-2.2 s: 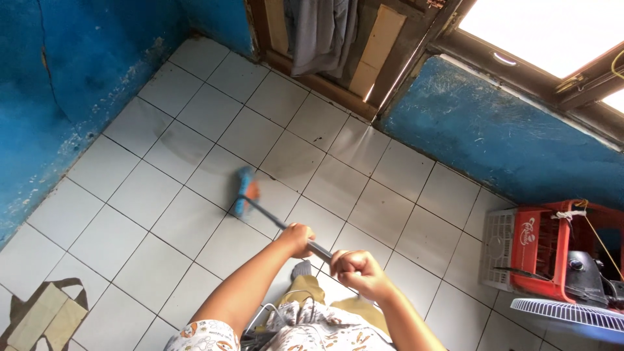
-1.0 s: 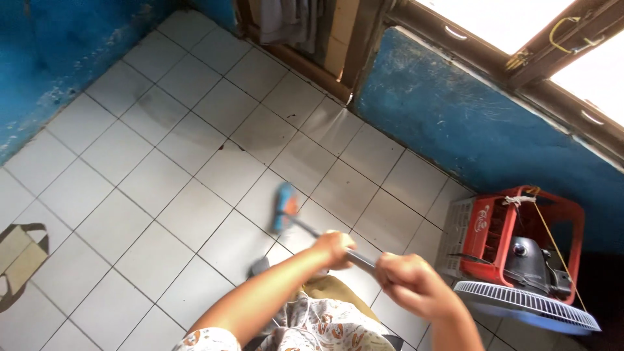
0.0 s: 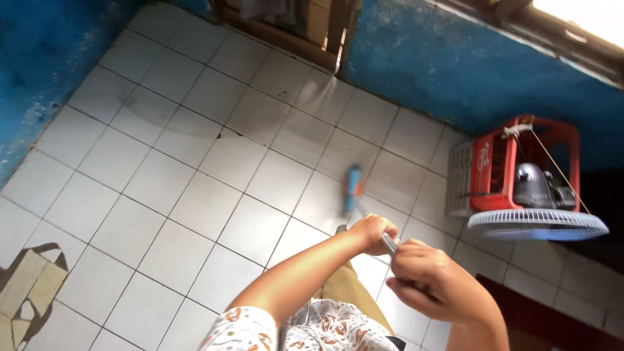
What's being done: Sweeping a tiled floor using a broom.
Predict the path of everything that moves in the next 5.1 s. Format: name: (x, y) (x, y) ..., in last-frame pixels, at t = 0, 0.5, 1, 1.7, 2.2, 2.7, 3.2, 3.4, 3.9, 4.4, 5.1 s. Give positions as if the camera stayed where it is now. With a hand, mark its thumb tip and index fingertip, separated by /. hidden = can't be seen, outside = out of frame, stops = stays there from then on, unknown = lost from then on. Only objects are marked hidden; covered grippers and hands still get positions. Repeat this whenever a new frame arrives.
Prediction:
broom with grey handle and blue-orange head: (362, 211) (241, 243) (403, 272) (502, 306) (389, 266) (470, 280) (346, 255) (314, 237) (302, 210) (408, 173) (426, 149)
left hand: (395, 245)/(387, 242) (286, 264)/(287, 257) (449, 305)/(440, 296) (512, 345)/(510, 338) (418, 286)/(415, 280) (533, 331)/(510, 306) (388, 279)/(380, 274) (351, 261)/(345, 259) (341, 235)/(337, 230) (460, 199)/(451, 195) (453, 182)/(449, 179)
right hand: (391, 282)/(418, 284) (325, 284)/(325, 284) outside outside (512, 336)/(525, 341) outside (409, 312)/(426, 321) (370, 295)/(385, 298) (371, 259)/(390, 257) (533, 200)/(571, 204) (521, 178)/(547, 175)

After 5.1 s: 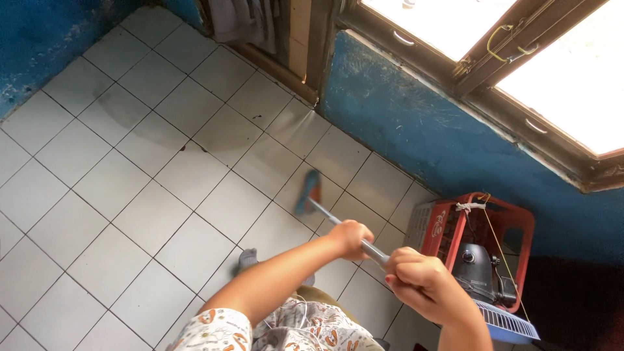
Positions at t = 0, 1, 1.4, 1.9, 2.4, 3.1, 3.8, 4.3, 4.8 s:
broom with grey handle and blue-orange head: (333, 219) (328, 164) (293, 135) (205, 142) (188, 109) (204, 70) (123, 46) outside outside
left hand: (366, 255)/(363, 251) (384, 200)/(376, 199) (330, 174)/(322, 172) (256, 173)/(252, 173) (253, 123)/(240, 127) (262, 94)/(255, 102) (184, 51)/(173, 62) (197, 23)/(191, 33) (160, 27)/(158, 30)
right hand: (387, 282)/(409, 286) (396, 193)/(420, 203) (289, 163)/(307, 161) (242, 151)/(253, 151) (259, 110)/(254, 111) (230, 47)/(240, 44) (192, 46)/(194, 51) outside outside

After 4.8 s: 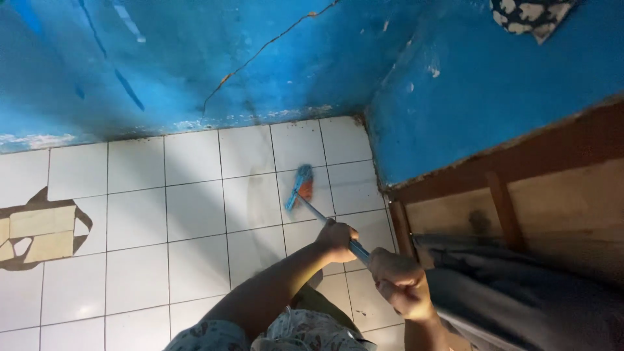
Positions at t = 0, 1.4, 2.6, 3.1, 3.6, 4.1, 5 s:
broom with grey handle and blue-orange head: (321, 216) (303, 129) (267, 150) (319, 200) (237, 229) (300, 281) (194, 305)
left hand: (355, 252)/(349, 251) (353, 178)/(342, 175) (319, 194)/(313, 191) (333, 236)/(334, 231) (280, 263)/(277, 260) (349, 319)/(333, 315) (246, 345)/(238, 334)
right hand: (382, 285)/(390, 293) (345, 211)/(354, 200) (354, 207)/(360, 201) (298, 264)/(308, 265) (292, 315)/(308, 320) outside outside

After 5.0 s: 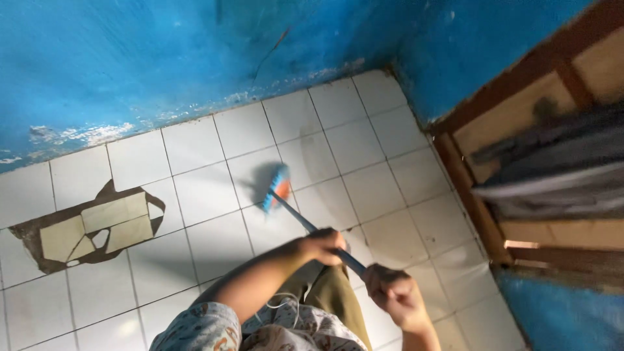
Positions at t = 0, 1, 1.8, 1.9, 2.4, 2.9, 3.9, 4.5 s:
broom with grey handle and blue-orange head: (304, 223) (359, 295) (440, 338) (452, 342) outside (303, 349) outside outside
left hand: (344, 264)/(333, 258) (372, 339)/(366, 329) outside outside outside outside outside outside
right hand: (381, 292)/(390, 300) outside outside outside outside outside outside outside

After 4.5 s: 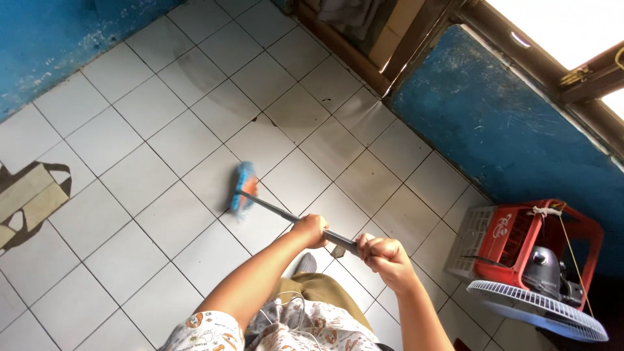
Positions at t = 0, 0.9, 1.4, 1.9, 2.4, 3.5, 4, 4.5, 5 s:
broom with grey handle and blue-orange head: (287, 215) (329, 281) (315, 289) outside outside outside outside (255, 346) (276, 336)
left hand: (325, 237)/(323, 236) (367, 311)/(360, 307) (350, 313)/(350, 306) outside outside outside outside outside/(301, 350) (341, 335)/(336, 333)
right hand: (368, 262)/(384, 266) outside outside outside outside outside outside outside outside

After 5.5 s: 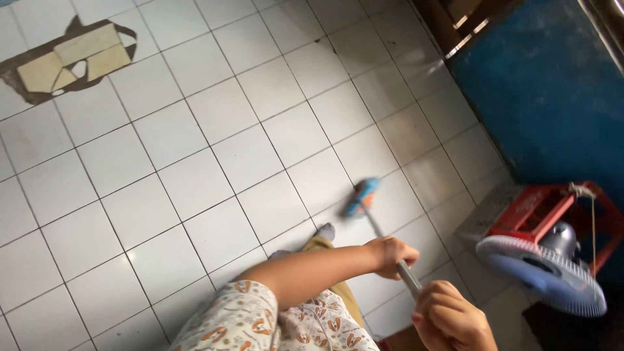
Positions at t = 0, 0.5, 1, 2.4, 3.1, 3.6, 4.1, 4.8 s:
broom with grey handle and blue-orange head: (377, 230) (270, 150) (306, 98) outside outside outside outside outside
left hand: (405, 269)/(406, 263) (307, 174)/(307, 169) (372, 131)/(366, 127) (315, 5)/(301, 12) (241, 15)/(238, 13) outside outside outside
right hand: (413, 315)/(433, 325) (339, 193)/(354, 198) (422, 111)/(420, 123) outside outside unknown

